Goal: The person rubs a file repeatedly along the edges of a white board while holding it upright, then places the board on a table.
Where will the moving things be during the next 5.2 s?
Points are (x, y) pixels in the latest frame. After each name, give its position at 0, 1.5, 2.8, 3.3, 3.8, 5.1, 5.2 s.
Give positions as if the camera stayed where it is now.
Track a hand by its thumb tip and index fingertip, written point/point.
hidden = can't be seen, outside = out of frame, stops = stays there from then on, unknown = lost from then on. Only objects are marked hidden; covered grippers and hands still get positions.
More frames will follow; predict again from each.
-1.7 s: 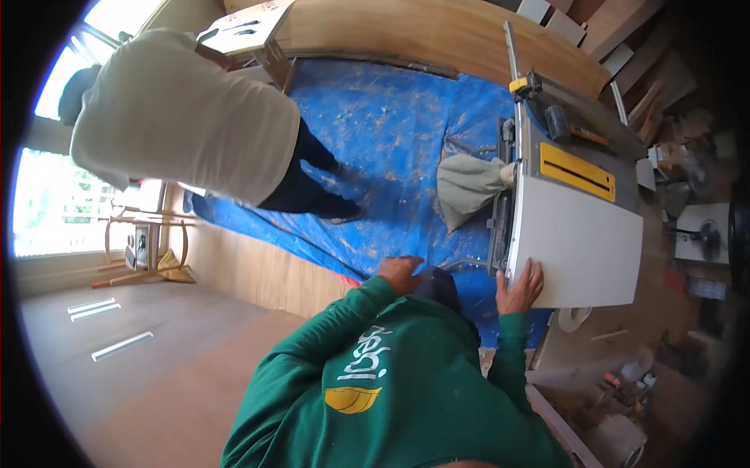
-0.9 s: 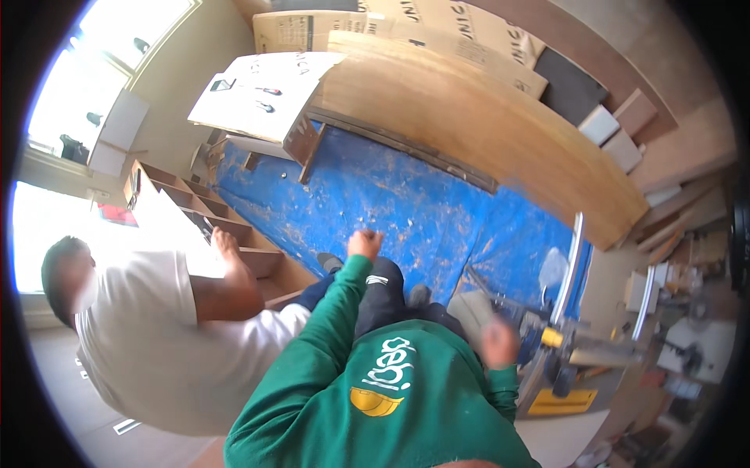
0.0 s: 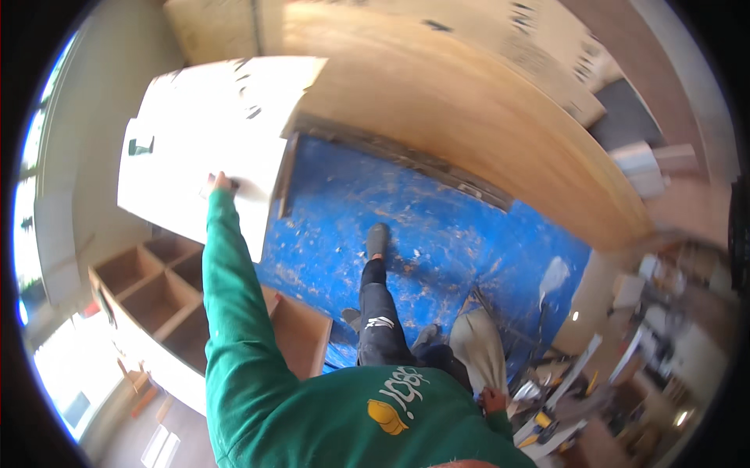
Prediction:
metal hand file: (223, 184) outside outside outside stops
white board: hidden outside outside (507, 458) (506, 456) stops
left hand: (218, 174)/(219, 176) outside outside (515, 464)/(530, 455) stops
right hand: (485, 391)/(482, 390) outside outside outside stops

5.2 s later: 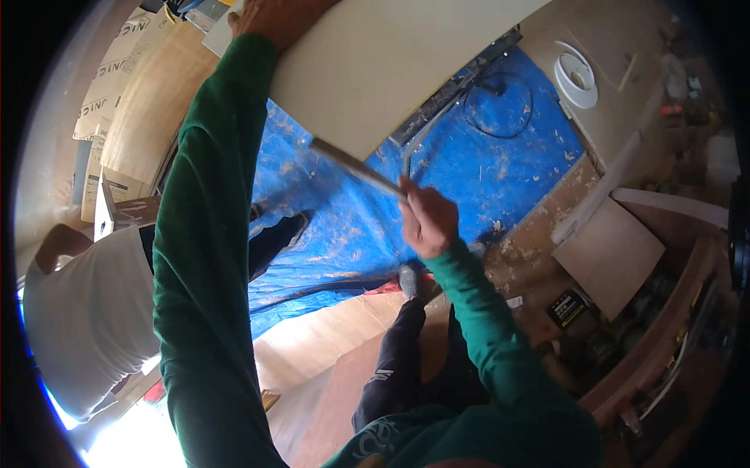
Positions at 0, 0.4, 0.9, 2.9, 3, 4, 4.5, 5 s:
metal hand file: (363, 172) (375, 148) (449, 51) (378, 120) (395, 78) (399, 131) (425, 73) (527, 21)
white board: (375, 58) (385, 56) (404, 39) (363, 44) (359, 44) (385, 35) (392, 24) (409, 33)
right hand: (401, 200)/(401, 177) (407, 184)/(410, 169) (460, 127)/(464, 109) (416, 150)/(417, 152) (425, 120)/(426, 126) (429, 150)/(434, 153) (455, 101)/(464, 105) (496, 71)/(497, 84)

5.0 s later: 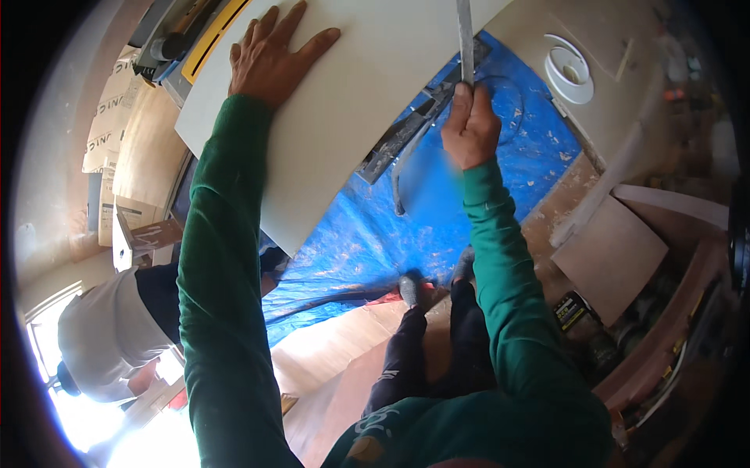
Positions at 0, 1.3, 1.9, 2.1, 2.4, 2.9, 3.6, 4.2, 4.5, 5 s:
metal hand file: (466, 44) (401, 118) (494, 20) (416, 140) (429, 118) (441, 83) (466, 19) outside (433, 35) outside
white board: (346, 88) (332, 70) (347, 62) (355, 54) (360, 49) (357, 53) (385, 11) (415, 2) (400, 6) (404, 3)
left hand: (325, 46)/(294, 7) (301, 50)/(279, 15) (306, 62)/(282, 20) (312, 65)/(288, 20) (320, 64)/(293, 22) (314, 64)/(290, 22) outside outside outside outside
right hand: (435, 112)/(441, 123) (428, 130)/(429, 127) (466, 79)/(465, 74) (449, 143)/(454, 144) (468, 132)/(472, 135) (473, 111)/(485, 124) (459, 61)/(458, 62) (483, 16)/(484, 12) (455, 51)/(461, 50) (467, 25)/(471, 17)

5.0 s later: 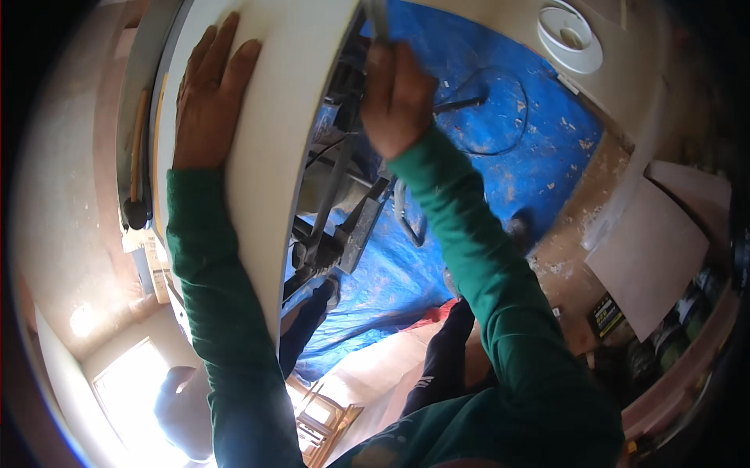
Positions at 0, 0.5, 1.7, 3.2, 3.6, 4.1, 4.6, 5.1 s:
metal hand file: (376, 20) (358, 186) (409, 140) outside (431, 14) (408, 26) outside (418, 37)
white board: (267, 129) (261, 112) (304, 96) (286, 76) (283, 78) (294, 76) (270, 62) (260, 86)
left hand: (252, 55)/(235, 21) (272, 60)/(240, 27) (223, 16)/(212, 7) (227, 3)/(201, 9) (226, 1)/(201, 11) outside/(205, 7) (215, 5)/(202, 8) (210, 12)/(192, 17)
right hand: (361, 100)/(363, 85) (404, 181)/(408, 179) (423, 161)/(425, 159) (460, 37)/(462, 39) (461, 60)/(473, 62) (450, 54)/(459, 55) outside/(441, 3) (451, 64)/(458, 64)

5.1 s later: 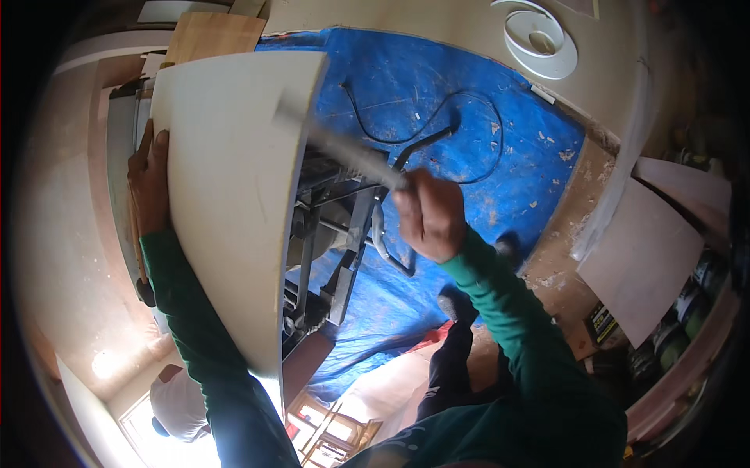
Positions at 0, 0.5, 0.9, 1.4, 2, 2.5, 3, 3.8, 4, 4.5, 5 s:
metal hand file: (345, 149) (358, 186) (335, 122) (381, 75) (343, 377) (327, 359) (323, 375) (310, 364) (296, 357) (304, 373) (304, 382)
white board: (230, 185) (257, 177) (262, 174) (266, 211) (272, 314) (275, 322) (278, 333) (273, 330) (274, 330) (263, 329) (269, 315)
left hand: (164, 130)/(153, 123) (175, 121)/(162, 114) (179, 117)/(165, 111) (202, 178)/(168, 154) (215, 334)/(204, 320) (212, 332)/(214, 314) (206, 335)/(208, 318) (209, 335)/(204, 320) (211, 336)/(205, 320) (214, 339)/(203, 321) (219, 327)/(210, 309)
right hand: (380, 172)/(388, 168) (407, 192)/(418, 195) (392, 153)/(407, 160) (393, 179)/(412, 188) (348, 382)/(352, 381) (333, 374)/(340, 375) (329, 379)/(335, 378) (335, 390)/(344, 392) (329, 382)/(341, 385) (334, 403)/(348, 404) (329, 405)/(344, 407)

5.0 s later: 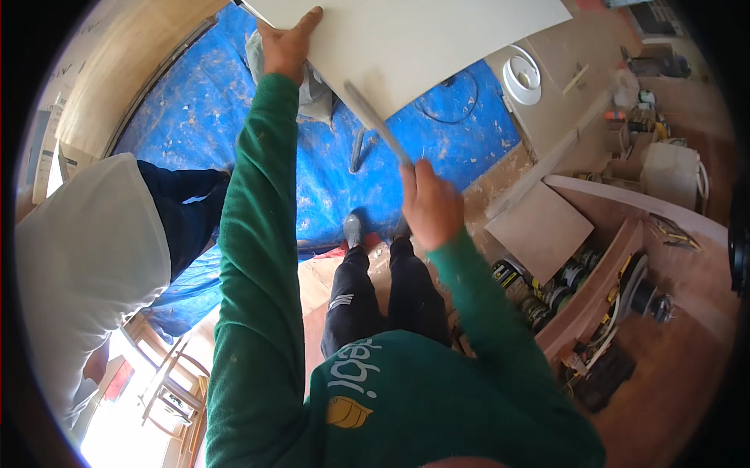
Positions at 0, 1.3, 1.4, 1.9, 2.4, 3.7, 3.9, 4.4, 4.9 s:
metal hand file: (380, 126) (366, 133) (364, 121) (367, 136) (393, 97) (498, 180) (475, 147) (337, 142) (381, 76)
white board: (398, 41) (399, 33) (404, 37) (395, 33) (375, 52) (366, 52) (366, 52) (344, 56) (338, 58)
left hand: (324, 9)/outside (314, 13)/(286, 7) (315, 12)/(287, 8) (311, 12)/(283, 8) (311, 14)/(296, 7) (408, 254)/(407, 233) (366, 188)/(354, 154) (305, 1)/(306, 8) (308, 6)/(299, 5)
right hand: (405, 165)/(418, 177) (390, 171)/(404, 183) (390, 164)/(404, 175) (395, 170)/(407, 182) (411, 148)/(420, 162) (492, 186)/(478, 185) (463, 182)/(450, 179) (351, 157)/(357, 158) (396, 110)/(397, 121)

